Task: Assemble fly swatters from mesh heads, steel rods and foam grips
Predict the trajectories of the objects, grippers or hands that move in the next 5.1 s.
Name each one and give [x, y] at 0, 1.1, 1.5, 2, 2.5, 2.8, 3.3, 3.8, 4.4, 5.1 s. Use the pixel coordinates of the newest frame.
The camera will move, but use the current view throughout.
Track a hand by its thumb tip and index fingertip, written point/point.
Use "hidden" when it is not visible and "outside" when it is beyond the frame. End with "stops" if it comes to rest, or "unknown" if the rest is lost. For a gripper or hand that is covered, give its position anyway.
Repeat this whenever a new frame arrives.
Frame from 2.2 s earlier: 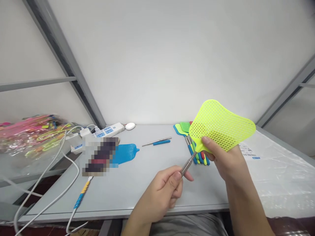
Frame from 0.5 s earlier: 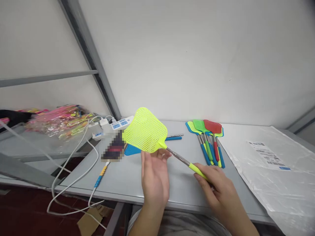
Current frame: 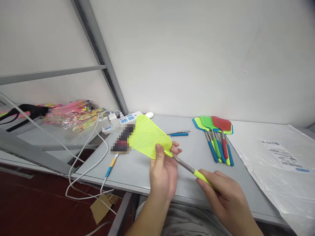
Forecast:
neon yellow fly swatter: [169, 153] [173, 144] [185, 151] [166, 151] [163, 149] [159, 148] [147, 144] [149, 138] [133, 133] [116, 132]
left hand: [157, 143]/[167, 145] [168, 138]/[176, 137] [183, 147]/[191, 148] [155, 140]/[164, 141] [164, 146]/[174, 153] [160, 146]/[173, 149] [162, 147]/[172, 154] [181, 150]/[194, 156] [146, 136]/[157, 139] [172, 145]/[184, 151]
right hand: [202, 181]/[197, 177] [195, 166]/[190, 167] [191, 160]/[188, 162] [197, 173]/[207, 186] [197, 173]/[210, 186] [198, 171]/[211, 184] [197, 169]/[209, 181] [203, 167]/[213, 179] [211, 166]/[219, 176] [207, 162]/[209, 170]

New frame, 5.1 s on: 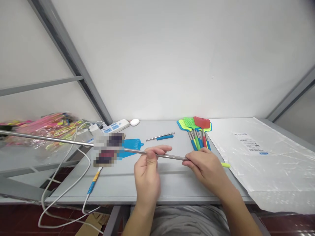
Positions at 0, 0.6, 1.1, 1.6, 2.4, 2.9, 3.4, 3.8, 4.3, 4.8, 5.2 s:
neon yellow fly swatter: [94, 145] [107, 122] [117, 121] [114, 128] [108, 123] [98, 124] [96, 131] [93, 132] [100, 108] [104, 122] [109, 127]
left hand: [150, 150]/[162, 154] [135, 127]/[147, 134] [167, 139]/[179, 146] [158, 142]/[165, 137] [149, 150]/[146, 143] [160, 152]/[164, 143] [146, 149]/[153, 143] [151, 148]/[156, 148] [185, 156]/[189, 157] [149, 141]/[154, 139] [150, 140]/[155, 143]
right hand: [186, 161]/[189, 167] [206, 158]/[204, 161] [201, 159]/[200, 161] [205, 159]/[203, 160] [200, 165]/[201, 163] [203, 162]/[203, 164] [198, 164]/[198, 165] [199, 164]/[201, 168] [194, 166]/[200, 174] [197, 166]/[197, 170] [198, 165]/[200, 170]

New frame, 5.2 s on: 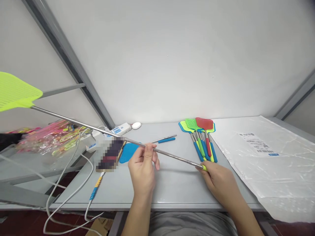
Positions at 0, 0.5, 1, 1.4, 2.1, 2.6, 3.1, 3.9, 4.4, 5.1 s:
neon yellow fly swatter: [108, 133] [108, 134] [109, 140] [106, 148] [120, 151] [136, 149] [126, 161] [147, 158] [161, 156] [167, 160]
left hand: [149, 145]/[155, 148] [158, 149]/[164, 151] [144, 149]/[151, 149] [107, 144]/[121, 147] [130, 149]/[135, 153] [166, 152]/[170, 155] [81, 154]/[88, 157] [132, 151]/[130, 151] [148, 150]/[150, 158] [159, 155]/[165, 168]
right hand: [201, 168]/[203, 174] [203, 167]/[202, 172] [201, 169]/[202, 173] [204, 170]/[203, 172] [209, 167]/[207, 168] [208, 164]/[208, 168] [206, 166]/[209, 170] [198, 174]/[199, 175] [195, 173]/[196, 175] [193, 176]/[198, 185]

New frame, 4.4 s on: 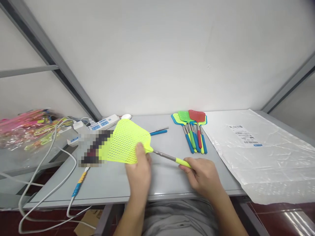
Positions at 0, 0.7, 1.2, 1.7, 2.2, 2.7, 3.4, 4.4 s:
neon yellow fly swatter: [151, 149] [157, 153] [162, 139] [194, 120] [195, 123] [194, 126] stops
steel rod: [156, 131] [156, 131] [156, 131] [156, 131] [156, 131] [156, 131] [156, 131] [140, 137]
left hand: [135, 143]/[139, 152] [147, 149]/[154, 162] [162, 148]/[165, 157] [174, 154]/[170, 166] [172, 154]/[166, 165] [174, 155]/[170, 166] [166, 166]/[163, 159] [150, 158]/[152, 149]
right hand: [185, 165]/[186, 167] [183, 169]/[187, 177] [181, 167]/[176, 162] [202, 131]/[201, 129] [198, 134]/[197, 131] [205, 135]/[202, 136] [174, 158]/[173, 157] [152, 139]/[151, 137]

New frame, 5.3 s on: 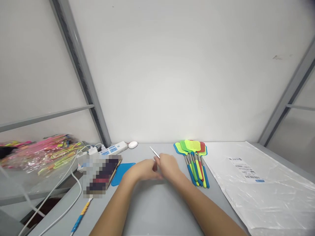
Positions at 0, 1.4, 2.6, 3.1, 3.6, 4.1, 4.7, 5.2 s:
steel rod: [157, 155] [193, 147] [185, 153] [183, 156] [184, 157] [186, 160] [188, 154] [188, 153]
blue foam grip: hidden [172, 159] [169, 159] [165, 161] [166, 162] [170, 164] [177, 162] [177, 160]
left hand: [161, 177]/[158, 175] [175, 158]/[174, 161] [160, 145]/[168, 149] [151, 144]/[164, 145] [153, 142]/[168, 147] [155, 143]/[170, 151] [177, 165]/[174, 169] [168, 165]/[167, 169]
right hand: [156, 160]/[158, 158] [191, 142]/[188, 150] [184, 149]/[183, 155] [184, 151]/[179, 158] [183, 153]/[184, 166] [183, 155]/[186, 168] [188, 146]/[187, 157] [190, 145]/[187, 152]

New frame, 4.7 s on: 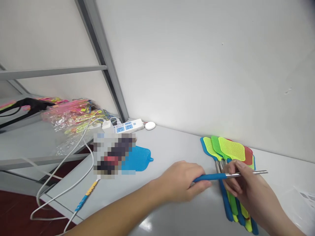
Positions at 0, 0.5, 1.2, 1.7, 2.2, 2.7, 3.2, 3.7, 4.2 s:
steel rod: [235, 174] [235, 171] [233, 175] [228, 174] [244, 176] [233, 183] [207, 206] stops
blue foam grip: [209, 177] [210, 173] [212, 181] [201, 173] [231, 196] [248, 232] outside outside outside
blue mesh swatter head: [136, 159] [136, 159] [136, 159] [136, 159] [136, 159] [132, 153] [179, 170] [184, 171] [178, 171]
left hand: [211, 186]/[202, 186] [196, 181]/[191, 183] [199, 192]/[189, 194] [195, 175]/[184, 180] [206, 194]/[199, 192] [159, 146]/[155, 155] [189, 138]/[188, 142] [192, 157]/[187, 157] [190, 150]/[183, 156]
right hand: [239, 160]/[232, 178] [241, 157]/[233, 169] [238, 157]/[232, 171] [232, 168]/[221, 169] [243, 172]/[232, 176] [230, 172]/[221, 182] [199, 194]/[192, 196] [200, 189]/[194, 190] [200, 192]/[192, 193]

